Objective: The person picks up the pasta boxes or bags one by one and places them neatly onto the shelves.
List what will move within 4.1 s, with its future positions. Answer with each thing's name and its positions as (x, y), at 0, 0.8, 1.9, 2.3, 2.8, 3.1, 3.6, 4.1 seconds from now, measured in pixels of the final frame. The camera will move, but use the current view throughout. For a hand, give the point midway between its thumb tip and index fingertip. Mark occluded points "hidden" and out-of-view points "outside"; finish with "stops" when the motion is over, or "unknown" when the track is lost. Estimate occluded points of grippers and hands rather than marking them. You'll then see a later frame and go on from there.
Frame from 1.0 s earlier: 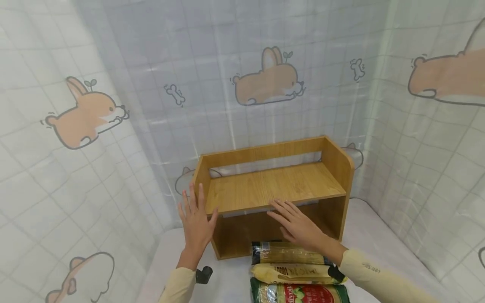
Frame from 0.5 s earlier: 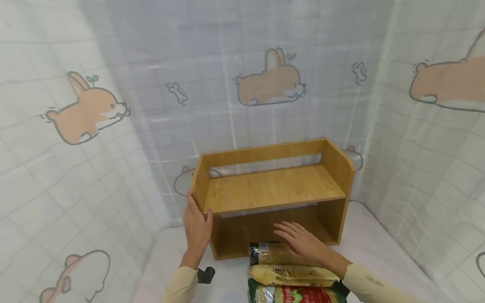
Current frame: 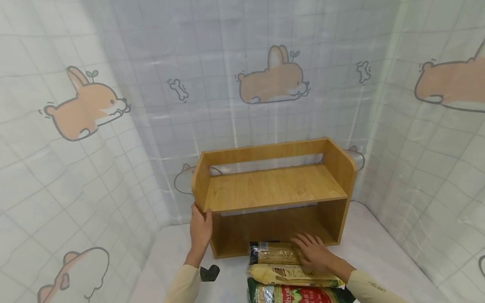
clear spaghetti bag with dark blue ends: (288, 253) (286, 251) (287, 251) (288, 252) (286, 251) (288, 248) (286, 244) (285, 233)
right hand: (289, 252) (291, 255) (294, 258) (293, 259) (292, 257) (293, 253) (291, 246) (291, 237)

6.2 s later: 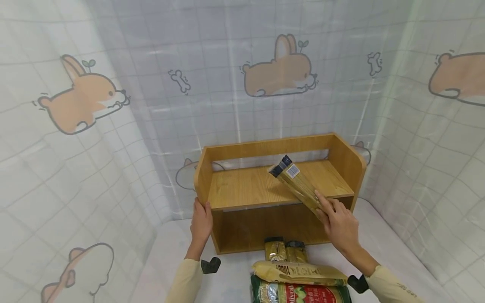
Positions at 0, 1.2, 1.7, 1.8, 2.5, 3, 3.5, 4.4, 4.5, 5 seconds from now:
clear spaghetti bag with dark blue ends: (309, 194) (321, 187) (322, 188) (322, 188) (325, 188) (331, 184) (338, 183) stops
right hand: (310, 202) (316, 188) (311, 189) (309, 192) (309, 191) (317, 188) (324, 185) (297, 209) (290, 218) (292, 265)

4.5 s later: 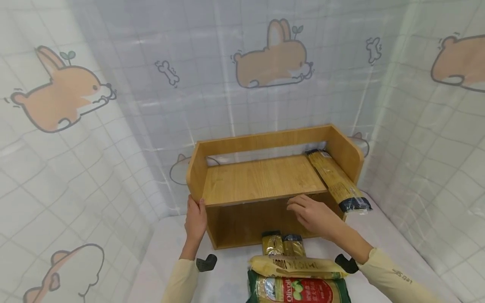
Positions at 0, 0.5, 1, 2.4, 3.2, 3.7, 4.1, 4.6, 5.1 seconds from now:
cream yellow pasta bag: (297, 268) (297, 268) (296, 266) (294, 264) (289, 250) (283, 238) (280, 231) (283, 213) (284, 206)
right hand: (285, 215) (288, 262) (298, 271) (295, 267) (290, 256) (289, 242) (291, 236) (297, 221) (298, 215)

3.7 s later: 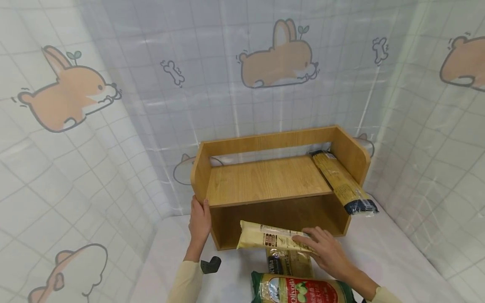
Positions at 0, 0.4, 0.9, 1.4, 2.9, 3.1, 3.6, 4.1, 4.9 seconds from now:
cream yellow pasta bag: (287, 240) (284, 232) (287, 215) (288, 207) (299, 186) (298, 188) stops
right hand: (293, 243) (296, 238) (302, 223) (303, 216) (300, 194) (298, 195) (295, 199) (297, 194) (288, 191)

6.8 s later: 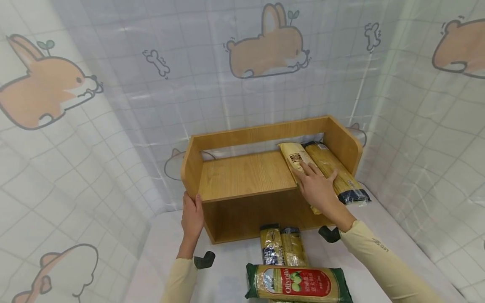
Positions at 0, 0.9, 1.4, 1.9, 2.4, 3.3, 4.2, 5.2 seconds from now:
green and red spaghetti bag: (297, 283) (297, 283) (297, 283) (297, 283) (295, 282) (295, 282) (292, 266) (278, 227)
right hand: (290, 177) (275, 195) (261, 230) (275, 266) (279, 282) (277, 292) (278, 279) (270, 237)

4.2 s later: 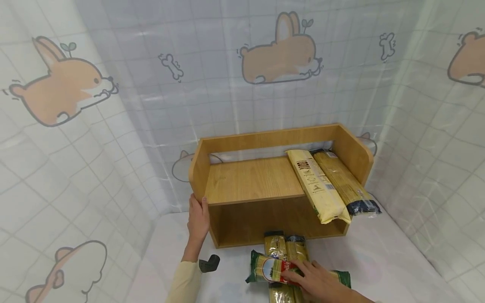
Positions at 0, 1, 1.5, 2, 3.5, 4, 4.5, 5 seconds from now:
green and red spaghetti bag: (298, 274) (286, 234) (282, 217) (282, 197) (283, 193) (284, 191) (289, 186) (290, 184)
right hand: (283, 286) (277, 244) (271, 225) (271, 204) (266, 191) (268, 191) (272, 183) (272, 181)

